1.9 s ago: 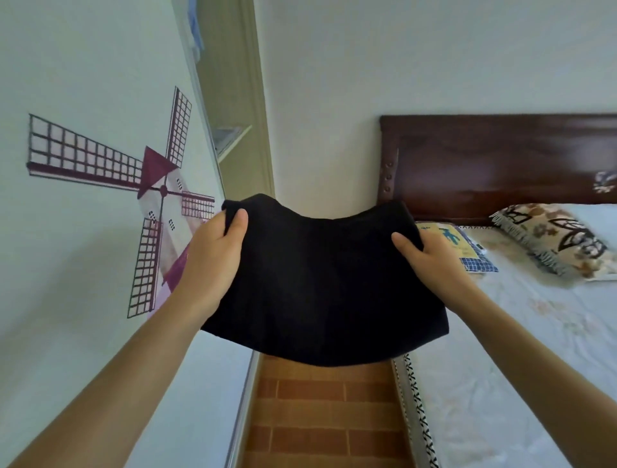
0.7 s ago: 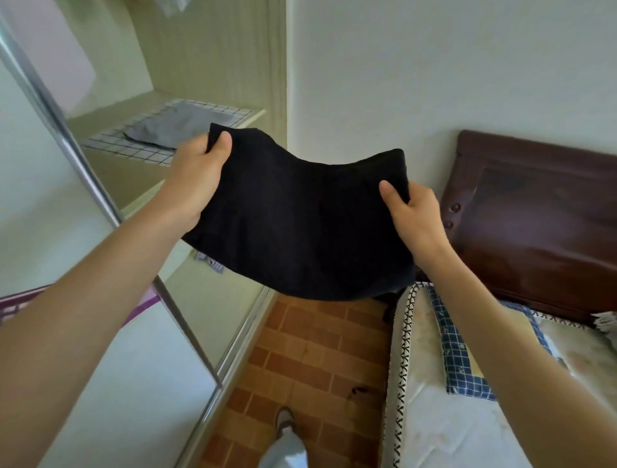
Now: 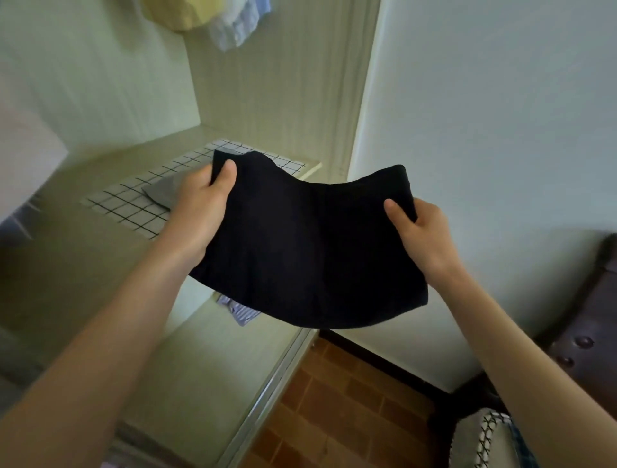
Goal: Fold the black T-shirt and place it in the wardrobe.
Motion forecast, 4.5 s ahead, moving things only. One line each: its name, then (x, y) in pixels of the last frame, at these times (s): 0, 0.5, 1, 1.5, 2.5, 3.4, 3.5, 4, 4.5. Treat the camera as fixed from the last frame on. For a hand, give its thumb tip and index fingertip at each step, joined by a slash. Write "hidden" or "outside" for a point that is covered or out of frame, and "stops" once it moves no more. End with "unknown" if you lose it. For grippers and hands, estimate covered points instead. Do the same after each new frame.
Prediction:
folded black T-shirt: (308, 251) (293, 184) (257, 158) (221, 155) (224, 187) (221, 187) (221, 185) (220, 190) (227, 178)
left hand: (232, 157)/(248, 176) (226, 128)/(239, 136) (183, 119)/(192, 122) (142, 125)/(150, 123) (162, 185)/(159, 194) (166, 169)/(167, 181) (159, 166)/(153, 168) (164, 190)/(160, 205) (224, 200)/(183, 211)
right hand: (388, 198)/(388, 220) (330, 141)/(331, 158) (282, 115)/(284, 125) (246, 108)/(242, 114) (247, 145)/(241, 150) (235, 142)/(233, 147) (235, 138)/(229, 139) (242, 149)/(241, 155) (267, 167)/(256, 164)

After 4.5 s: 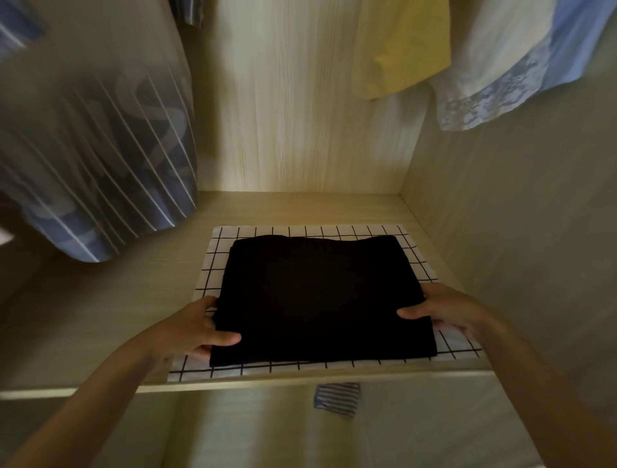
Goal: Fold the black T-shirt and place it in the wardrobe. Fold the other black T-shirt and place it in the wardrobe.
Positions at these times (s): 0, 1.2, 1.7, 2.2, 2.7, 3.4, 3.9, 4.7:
left hand: (245, 348)/(237, 307) (303, 254)/(302, 229) (306, 263)/(297, 239) (310, 265)/(304, 243) (257, 273)/(245, 251) (285, 277)/(279, 256) (287, 274)/(281, 250) outside
right hand: (397, 316)/(391, 297) (317, 249)/(313, 232) (336, 254)/(342, 241) (320, 260)/(324, 241) (350, 267)/(358, 246) (356, 271)/(361, 251) (349, 266)/(353, 247) (3, 417)/outside

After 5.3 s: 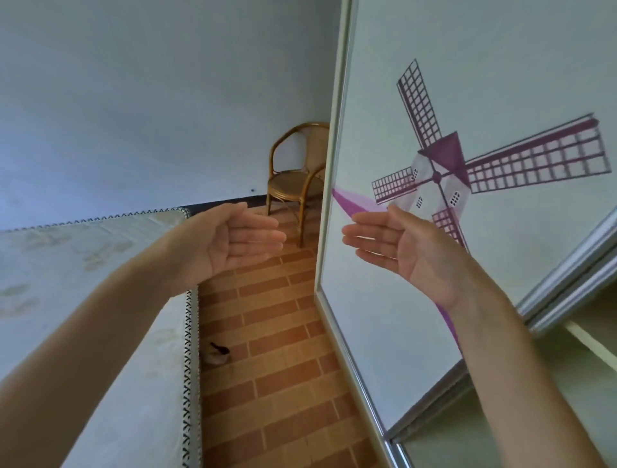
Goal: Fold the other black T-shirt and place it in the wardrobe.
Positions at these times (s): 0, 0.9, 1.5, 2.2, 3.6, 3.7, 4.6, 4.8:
left hand: (246, 208)/(278, 229) (197, 107)/(218, 120) (170, 85)/(186, 95) (180, 74)/(191, 80) (86, 79)/(95, 82) (74, 76)/(82, 80) outside outside
right hand: (386, 207)/(353, 222) (287, 94)/(270, 109) (226, 74)/(215, 88) (224, 65)/(216, 74) (107, 69)/(106, 77) (94, 67)/(94, 75) outside outside

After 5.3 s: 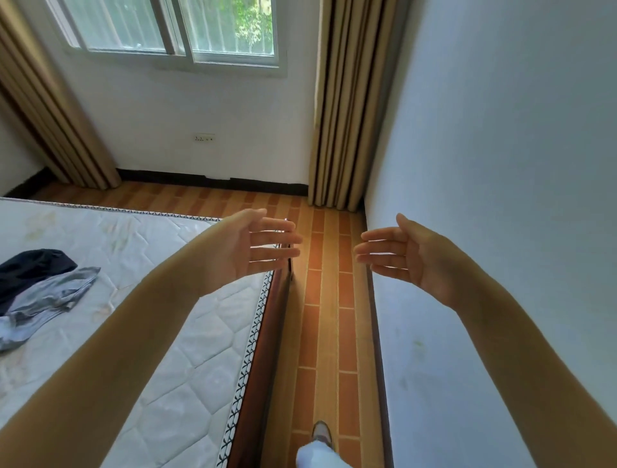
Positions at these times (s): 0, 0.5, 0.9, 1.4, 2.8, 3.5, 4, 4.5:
left hand: (269, 213)/(294, 229) (294, 143)/(310, 156) (288, 96)/(302, 105) (285, 80)/(296, 88) (193, 53)/(202, 59) (103, 61)/(112, 65) (73, 92)/(79, 97) (6, 125)/(12, 129)
right hand: (395, 217)/(361, 240) (370, 141)/(353, 156) (352, 94)/(338, 106) (340, 76)/(329, 86) (225, 46)/(222, 55) (122, 49)/(124, 60) (66, 80)/(76, 88) outside/(3, 114)

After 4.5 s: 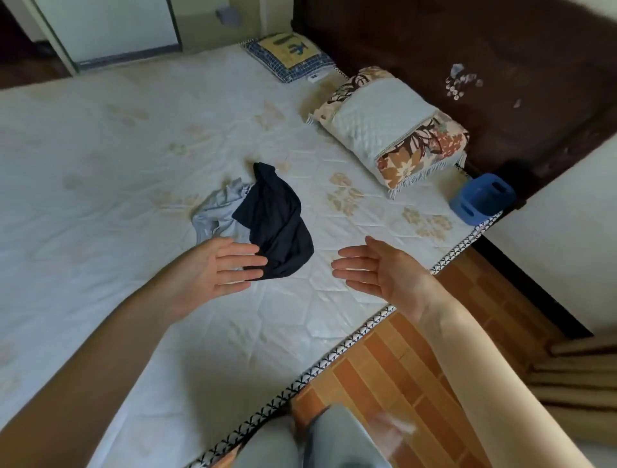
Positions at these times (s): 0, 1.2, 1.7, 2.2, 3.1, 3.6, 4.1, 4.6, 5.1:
black T-shirt with cartoon print: (276, 224) (276, 224) (272, 214) (294, 193) (367, 64) (321, 53) (299, 64) (344, 62) (339, 101)
left hand: (233, 239)/(260, 251) (276, 259)/(265, 244) (265, 242)/(269, 244) (278, 153)/(284, 156) (343, 77)/(346, 56) (214, 12)/(209, 2) outside outside outside
right hand: (365, 240)/(338, 255) (284, 245)/(288, 251) (276, 246)/(275, 249) (289, 146)/(292, 148) outside outside outside outside outside

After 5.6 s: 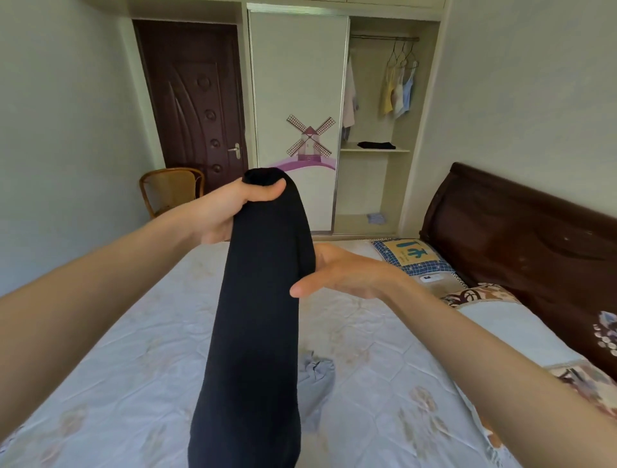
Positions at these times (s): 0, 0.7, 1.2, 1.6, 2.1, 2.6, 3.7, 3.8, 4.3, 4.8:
black T-shirt with cartoon print: (255, 338) (260, 328) (230, 347) (192, 367) (112, 398) (23, 420) (73, 323) (58, 287) (65, 365) outside
left hand: (288, 187)/(297, 193) (227, 183)/(229, 186) (217, 216)/(225, 224) (183, 235)/(192, 244) (29, 239)/(38, 246) outside outside outside outside outside
right hand: (289, 292)/(269, 261) (305, 334)/(297, 326) (282, 342)/(272, 319) (184, 314)/(173, 299) (171, 369)/(170, 369) (163, 345)/(164, 351) (176, 252)/(173, 255) (167, 228)/(166, 230) (164, 380)/(157, 371) outside

